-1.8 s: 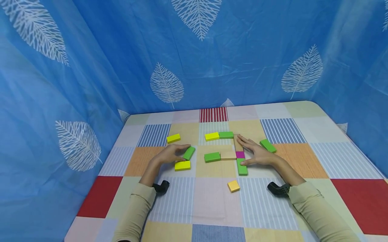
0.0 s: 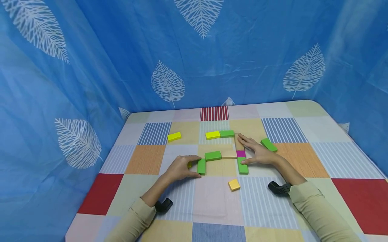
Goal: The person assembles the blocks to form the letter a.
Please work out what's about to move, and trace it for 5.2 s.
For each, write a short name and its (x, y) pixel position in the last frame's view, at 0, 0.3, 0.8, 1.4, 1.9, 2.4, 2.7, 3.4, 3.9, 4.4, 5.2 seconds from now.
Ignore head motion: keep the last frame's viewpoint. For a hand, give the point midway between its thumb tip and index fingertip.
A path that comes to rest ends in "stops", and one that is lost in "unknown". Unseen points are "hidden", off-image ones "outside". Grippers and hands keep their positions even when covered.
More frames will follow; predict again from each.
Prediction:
yellow rectangular block: (189, 165) (189, 165) (189, 165) (189, 165) (182, 163) (191, 172) (210, 184) (226, 181) stops
left hand: (203, 168) (203, 168) (202, 166) (199, 164) (182, 165) (191, 175) (210, 185) (226, 182) (200, 150) (177, 134) (177, 140)

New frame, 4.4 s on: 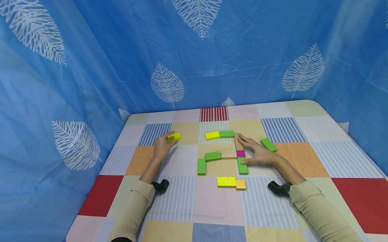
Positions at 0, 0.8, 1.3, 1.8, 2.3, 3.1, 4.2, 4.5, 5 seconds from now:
yellow rectangular block: (174, 137) (178, 140) (192, 161) (206, 183) (212, 184) stops
left hand: (177, 136) (177, 142) (191, 163) (205, 185) (212, 186) (203, 159) (202, 163) stops

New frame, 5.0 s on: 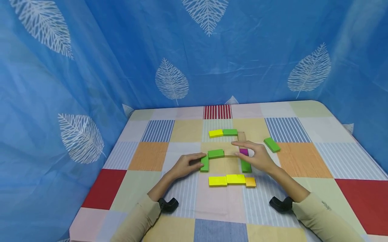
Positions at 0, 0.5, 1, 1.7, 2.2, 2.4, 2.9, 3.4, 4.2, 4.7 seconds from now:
right hand: (236, 150) (223, 178) (223, 182) (219, 182) (219, 184) (219, 184) (220, 183) (220, 182) (228, 180) (228, 181)

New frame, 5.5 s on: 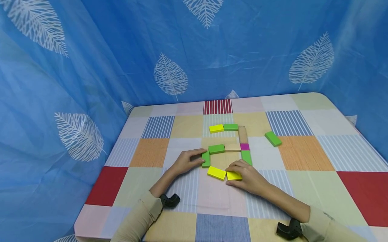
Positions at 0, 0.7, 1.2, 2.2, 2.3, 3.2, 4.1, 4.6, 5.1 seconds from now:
right hand: (227, 178) (227, 180) (227, 181) (255, 176) (255, 177) (255, 174) stops

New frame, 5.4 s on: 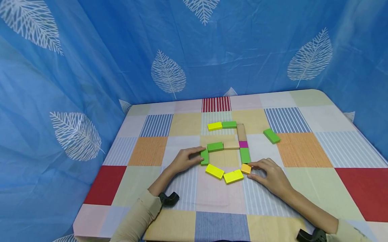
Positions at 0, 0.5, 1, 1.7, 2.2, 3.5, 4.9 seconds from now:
right hand: (251, 172) (250, 173) (224, 177) (219, 177) (218, 177) (221, 180) (233, 174)

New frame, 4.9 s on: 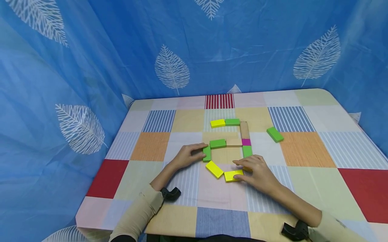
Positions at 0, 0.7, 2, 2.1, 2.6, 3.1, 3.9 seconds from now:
right hand: (236, 171) (253, 169) (236, 176) (236, 176) (236, 174) (233, 173) (220, 173)

